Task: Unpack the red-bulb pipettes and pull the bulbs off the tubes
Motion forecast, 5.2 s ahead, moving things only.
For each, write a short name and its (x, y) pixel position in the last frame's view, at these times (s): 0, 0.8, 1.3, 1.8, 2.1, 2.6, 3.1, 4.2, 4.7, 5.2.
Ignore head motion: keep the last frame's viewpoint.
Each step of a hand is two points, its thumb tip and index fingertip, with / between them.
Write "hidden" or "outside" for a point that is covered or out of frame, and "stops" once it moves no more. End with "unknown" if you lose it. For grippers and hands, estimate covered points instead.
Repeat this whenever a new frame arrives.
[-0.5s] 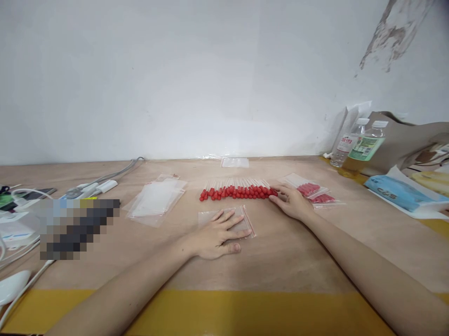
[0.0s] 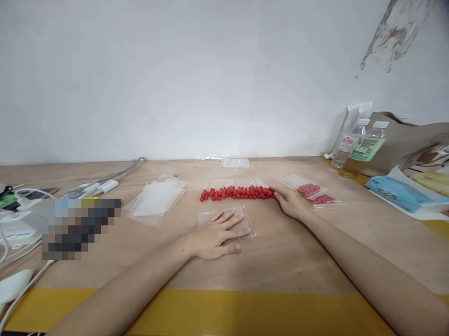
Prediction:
clear zip bag: hidden (228, 223) (228, 218) (166, 196) (162, 195) (159, 198) stops
clear zip bag for pipettes: (302, 186) (302, 186) (295, 181) (302, 187) (306, 190) (259, 228) (241, 225) (247, 237) (246, 241) (243, 242)
right hand: (275, 193)/(270, 187) (248, 240)/(237, 221) (290, 187)/(291, 187) unknown

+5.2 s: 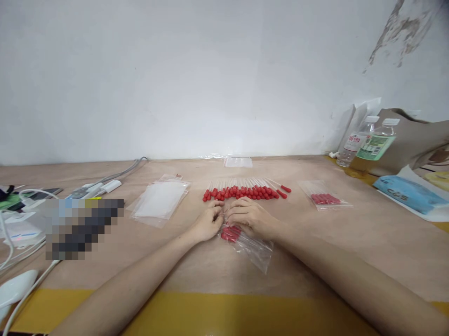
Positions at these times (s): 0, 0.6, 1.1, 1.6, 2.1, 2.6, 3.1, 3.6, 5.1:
clear zip bag for pipettes: (247, 244) (244, 235) (241, 225) (241, 221) (239, 218) stops
red-bulb pipettes: hidden hidden hidden (234, 217) (224, 210) (214, 213) (212, 216) (208, 220) (199, 190)
left hand: (226, 216)/(224, 224) (221, 217)/(224, 217) (228, 226)/(229, 221) (233, 222)/(233, 213) (222, 211)/(220, 207) (217, 216)/(214, 210) (214, 213)/(214, 210) (212, 225)/(210, 221) (198, 190)/(198, 190)
right hand: (232, 221)/(229, 227) (249, 242)/(251, 225) (253, 231)/(250, 220) (252, 225)/(249, 217) stops

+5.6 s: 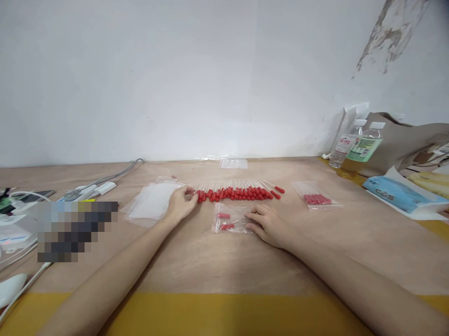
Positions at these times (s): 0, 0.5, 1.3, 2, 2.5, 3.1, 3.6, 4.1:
clear zip bag for pipettes: (234, 218) (234, 221) (231, 220) (233, 220) (233, 220) (237, 224) (231, 230) (162, 192)
clear zip bag for pipettes: (315, 194) (315, 194) (315, 194) (315, 194) (315, 194) (315, 194) (314, 196) (311, 220)
red-bulb pipettes: (229, 221) (228, 223) (214, 217) (201, 185) hidden hidden hidden hidden
left hand: (196, 195)/(195, 193) (226, 226)/(231, 217) (213, 218)/(217, 217) (203, 183)/(203, 183) (219, 204)/(223, 196) (222, 237)/(229, 217) (216, 237)/(212, 207) (152, 189)/(141, 179)
right hand: (248, 224)/(244, 219) (248, 224)/(242, 219) (247, 225)/(243, 218) (247, 225)/(244, 219) (247, 226)/(243, 218) (257, 224)/(250, 213) (311, 195)/(328, 195) (314, 222)/(322, 216)

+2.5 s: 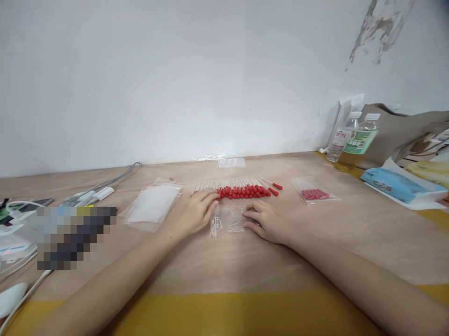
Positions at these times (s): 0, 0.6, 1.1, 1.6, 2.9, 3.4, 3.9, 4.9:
clear zip bag for pipettes: (231, 218) (235, 223) (229, 229) (159, 194) (154, 202) stops
clear zip bag for pipettes: (313, 189) (313, 189) (313, 191) (309, 215) (234, 227) (242, 238) (245, 242) (250, 245)
left hand: (216, 203)/(220, 196) (221, 236)/(227, 216) (214, 236)/(210, 207) (149, 192)/(138, 182) (229, 225)/(219, 208) (229, 231)/(226, 211) (229, 230)/(229, 212) (231, 235)/(228, 213)
right hand: (245, 224)/(242, 217) (255, 222)/(248, 211) (310, 190)/(326, 189) (312, 217)/(319, 210) (238, 226)/(231, 223) (228, 220)/(223, 225) (231, 223)/(226, 226) (231, 224)/(227, 230)

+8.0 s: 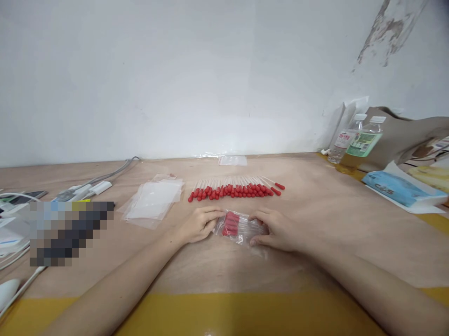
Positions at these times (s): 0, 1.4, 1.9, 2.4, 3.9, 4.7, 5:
clear zip bag for pipettes: (241, 230) (235, 218) stops
red-bulb pipettes: hidden (221, 211) (179, 167) hidden hidden hidden hidden
red-bulb pipettes: hidden hidden (233, 216) (233, 216) (228, 222) (221, 219) (224, 217)
left hand: (217, 220)/(229, 216) (222, 209)/(215, 209) (174, 172)/(171, 165) unknown
right hand: (253, 243)/(251, 224) (255, 227)/(249, 215) (256, 226)/(251, 216) (255, 226)/(250, 216) stops

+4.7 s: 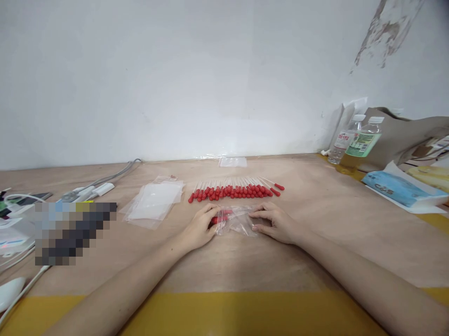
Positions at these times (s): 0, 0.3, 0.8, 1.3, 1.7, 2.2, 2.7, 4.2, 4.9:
clear zip bag for pipettes: (237, 221) (238, 219) (238, 222) (233, 222) (234, 221) (235, 223) (235, 223) (229, 227) (160, 197)
red-bulb pipettes: (221, 219) (224, 217) (225, 218) (199, 213) (192, 205) (215, 176) (223, 184) hidden hidden
left hand: (221, 222)/(229, 211) (227, 223)/(229, 212) (224, 221)/(225, 223) (202, 214)/(207, 211) (191, 205)/(192, 201) (212, 176)/(219, 170) (225, 184)/(226, 179) (222, 229)/(217, 215) (149, 198)/(139, 189)

